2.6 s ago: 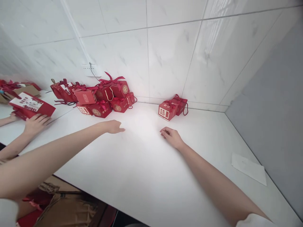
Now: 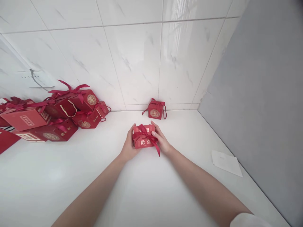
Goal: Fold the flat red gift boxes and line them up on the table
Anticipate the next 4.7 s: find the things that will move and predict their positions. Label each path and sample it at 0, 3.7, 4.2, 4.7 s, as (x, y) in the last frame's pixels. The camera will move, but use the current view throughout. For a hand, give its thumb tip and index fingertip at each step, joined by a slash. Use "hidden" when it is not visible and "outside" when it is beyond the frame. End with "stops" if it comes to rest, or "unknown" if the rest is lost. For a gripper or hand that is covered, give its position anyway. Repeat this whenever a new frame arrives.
left hand: (146, 146)/(135, 125) (143, 143)/(135, 125) (143, 143)/(135, 124) (143, 140)/(135, 123)

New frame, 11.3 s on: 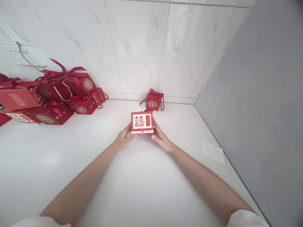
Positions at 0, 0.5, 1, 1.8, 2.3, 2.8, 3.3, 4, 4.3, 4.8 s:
left hand: (137, 135)/(137, 122) (134, 129)/(138, 126) (134, 129)/(135, 120) (135, 129)/(133, 120) (135, 128)/(133, 120) (135, 128)/(133, 120) (131, 126)/(136, 122) (135, 130)/(137, 120) stops
right hand: (150, 136)/(153, 118) (150, 131)/(152, 120) (153, 128)/(150, 123) (150, 132)/(151, 120) (150, 132)/(151, 120) (149, 133)/(151, 120) (149, 136)/(149, 121) (151, 131)/(152, 119) unknown

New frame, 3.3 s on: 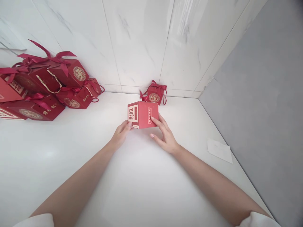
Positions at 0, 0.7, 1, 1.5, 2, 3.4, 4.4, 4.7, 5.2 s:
red double-happiness gift box with ribbon bow: (143, 115) (144, 123) (145, 123) (145, 121) (148, 120) (148, 119) (148, 119) (142, 115) (143, 118)
left hand: (130, 122)/(136, 118) (135, 127)/(138, 115) (135, 126)/(137, 115) (136, 126)/(135, 114) (140, 134)/(138, 116) (137, 127)/(137, 113) (136, 127)/(139, 116) (130, 121)/(130, 113) (133, 125)/(136, 117)
right hand: (152, 134)/(152, 117) (154, 128)/(154, 114) unknown

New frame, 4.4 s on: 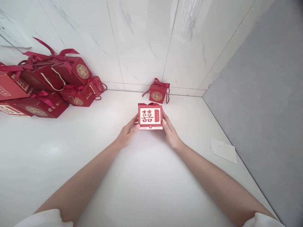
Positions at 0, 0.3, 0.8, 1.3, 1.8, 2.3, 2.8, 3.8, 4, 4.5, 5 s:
red double-happiness gift box with ribbon bow: (151, 117) (145, 113) (146, 116) (145, 118) (141, 121) (142, 124) (141, 124) (145, 124) (144, 119) (144, 115) (144, 122)
left hand: (139, 125)/(141, 114) (133, 119)/(132, 111) (136, 123)/(138, 115) (136, 127)/(139, 116) (142, 132)/(129, 109) (142, 136)/(137, 113) (129, 116)/(133, 118) (133, 120)/(133, 126) (131, 118)/(133, 120) (129, 117)/(131, 109) (134, 120)/(132, 111)
right hand: (164, 121)/(161, 110) (157, 129)/(156, 115) (154, 135)/(153, 118) (153, 136)/(157, 114) (158, 138)/(154, 122) (160, 130)/(158, 114) (153, 132)/(150, 126) (161, 121)/(153, 130) (160, 122)/(156, 128) (157, 126)/(159, 112) (160, 130)/(156, 118)

